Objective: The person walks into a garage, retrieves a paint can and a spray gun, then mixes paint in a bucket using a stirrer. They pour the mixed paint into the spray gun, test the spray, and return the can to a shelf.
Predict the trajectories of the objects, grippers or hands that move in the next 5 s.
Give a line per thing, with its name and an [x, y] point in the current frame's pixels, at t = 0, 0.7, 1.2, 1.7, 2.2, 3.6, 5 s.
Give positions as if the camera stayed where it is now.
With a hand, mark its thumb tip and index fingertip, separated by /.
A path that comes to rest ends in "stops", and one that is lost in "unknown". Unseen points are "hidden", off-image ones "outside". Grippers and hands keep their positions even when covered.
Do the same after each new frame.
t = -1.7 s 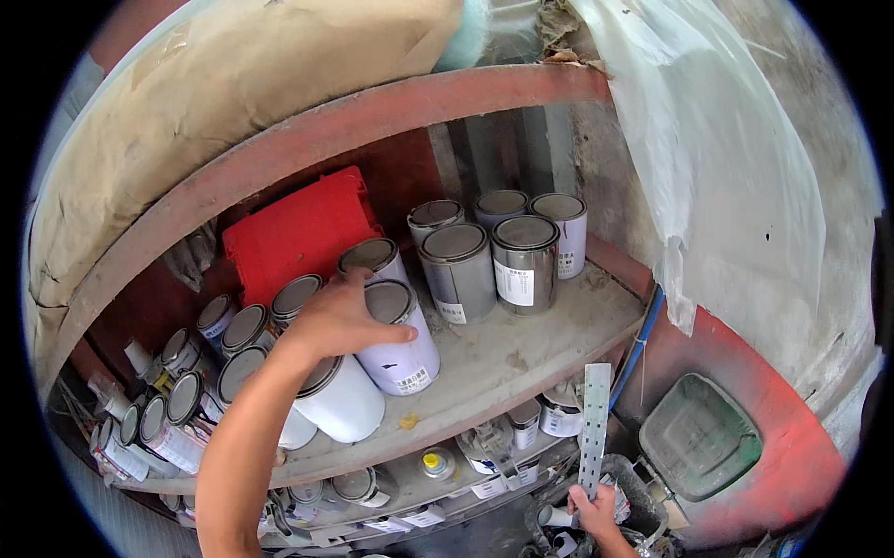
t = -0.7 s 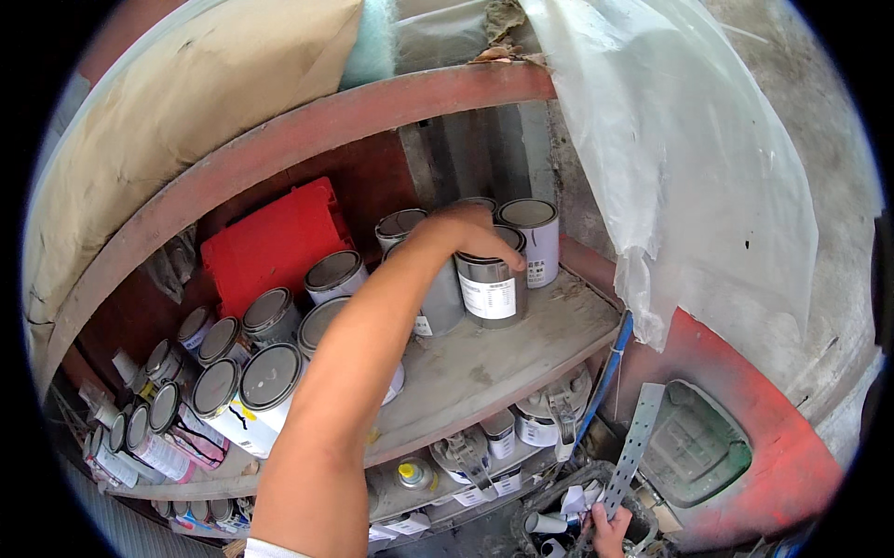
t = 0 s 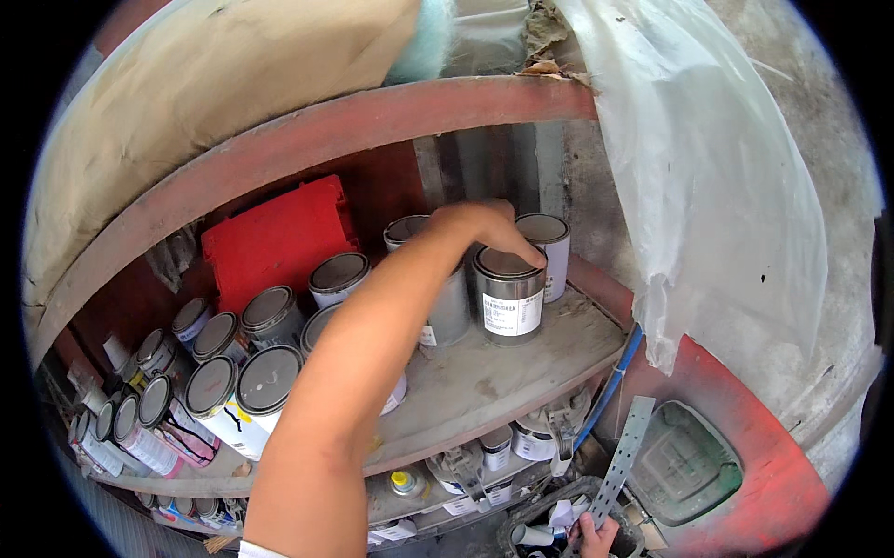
lavender paint can: [394, 388] [394, 388] [394, 388] [394, 388] [394, 388] [394, 388] [373, 372]
round metal can lid: [320, 329] [320, 329] [320, 329] [320, 329] [320, 329] [320, 329] [365, 315]
perforated metal stirring stick: [623, 460] [607, 455] [607, 451] [604, 450] [595, 445] [576, 450] [579, 455]
left hand: [539, 267]/[497, 240] [499, 270]/[481, 225] [438, 301]/[430, 238] [440, 234]/[404, 220] [273, 250]/[264, 229] [251, 311]/[246, 287] [390, 362]/[371, 287]
right hand: [582, 510]/[578, 528] [576, 506]/[570, 519] [570, 505]/[566, 522] [570, 505]/[564, 522] [568, 503]/[567, 517] [550, 507]/[551, 521] [556, 513]/[552, 530]

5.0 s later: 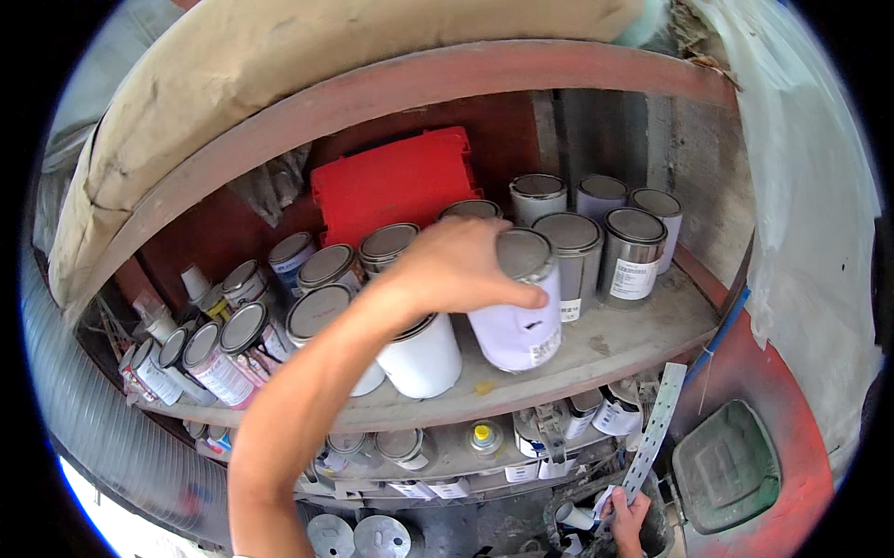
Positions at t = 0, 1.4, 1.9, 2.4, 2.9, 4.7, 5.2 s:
lavender paint can: [517, 310] [530, 331] stops
round metal can lid: [518, 254] [530, 290] stops
perforated metal stirring stick: [654, 432] [633, 401] [544, 420] [495, 436] [412, 467] [637, 480] [618, 481]
left hand: [534, 302]/[512, 232] [536, 430]/[519, 382] [484, 498]/[484, 493] [434, 496]/[438, 482] [398, 523]/[395, 503] [375, 495]/[380, 484] [500, 444]/[470, 370]
right hand: [621, 486]/[612, 505] [583, 477]/[587, 489] [531, 499]/[543, 501] [499, 504]/[507, 509] [429, 519]/[434, 516] [614, 468]/[604, 486] [607, 473]/[596, 494]

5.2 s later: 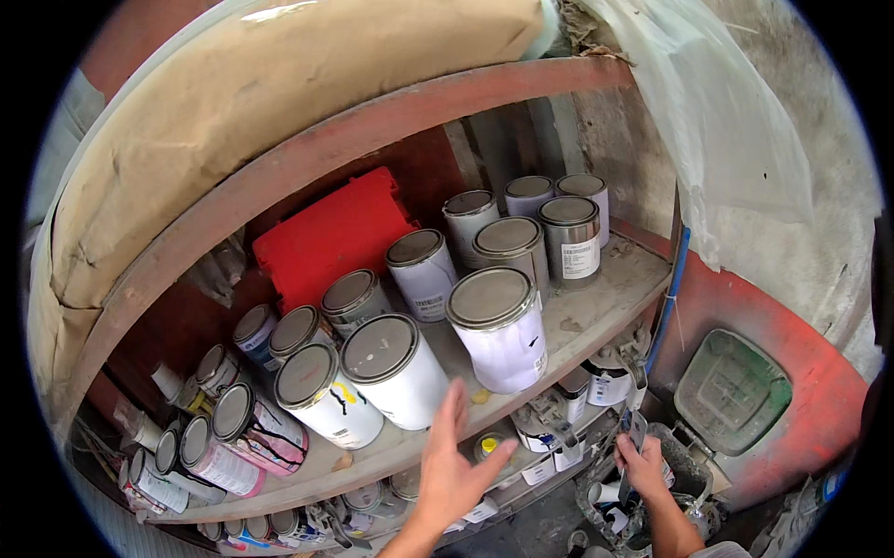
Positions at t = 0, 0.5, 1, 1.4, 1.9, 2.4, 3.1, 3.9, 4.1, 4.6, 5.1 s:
lavender paint can: [500, 333] [502, 328] [550, 375] [623, 460] [618, 468] [606, 471] [603, 470] [588, 482] [583, 483] [563, 479] [571, 484]
round metal can lid: [490, 296] [495, 291] [550, 339] [635, 443] [629, 456] [615, 460] [612, 463] [597, 472] [590, 469] [586, 451] [616, 441]
perforated metal stirring stick: [633, 439] [645, 445] [657, 429] [686, 422] [641, 455] [632, 455] [630, 451] [611, 463] [600, 471] [598, 447] [624, 420]
left hand: [512, 444]/[458, 387] [529, 342]/[448, 307] [580, 416]/[499, 351] [626, 495]/[585, 428] [615, 494]/[587, 437] [609, 500]/[574, 444] [605, 504]/[569, 445] [596, 512]/[558, 452] [589, 514]/[556, 455] [574, 511]/[538, 450] [580, 512]/[541, 457]
right hand: [619, 436]/[618, 458] [633, 439]/[628, 462] [645, 426]/[642, 441] [663, 445]/[660, 417] [636, 496]/[629, 430] [627, 496]/[616, 432] [624, 501]/[607, 429] [612, 504]/[594, 443] [604, 500]/[590, 443] [604, 488]/[579, 431] [656, 457]/[591, 427]

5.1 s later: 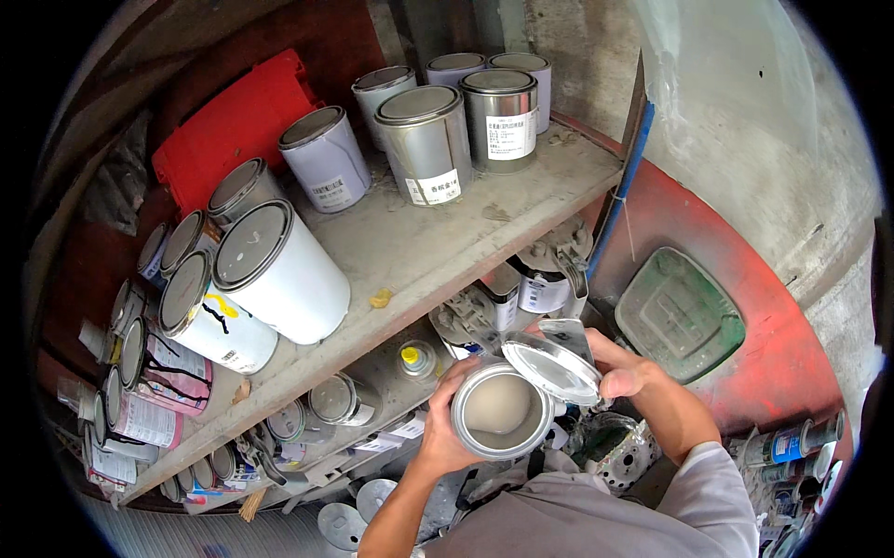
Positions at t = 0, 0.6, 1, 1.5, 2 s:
lavender paint can: [500, 410] [505, 417] [484, 420] [504, 474] [505, 507]
round metal can lid: [552, 368] [565, 371] [536, 414] [535, 507] [522, 553]
perforated metal stirring stick: [563, 338] [580, 328] [602, 423] [555, 554] outside
left hand: [514, 441]/[463, 376] [522, 444]/[469, 380] [504, 457]/[469, 384] [486, 511]/[520, 457] [467, 532]/[518, 506]
right hand: [605, 392]/[521, 341] [622, 388]/[534, 353] [540, 447]/[558, 380] [506, 527]/[564, 507] outside/[543, 557]

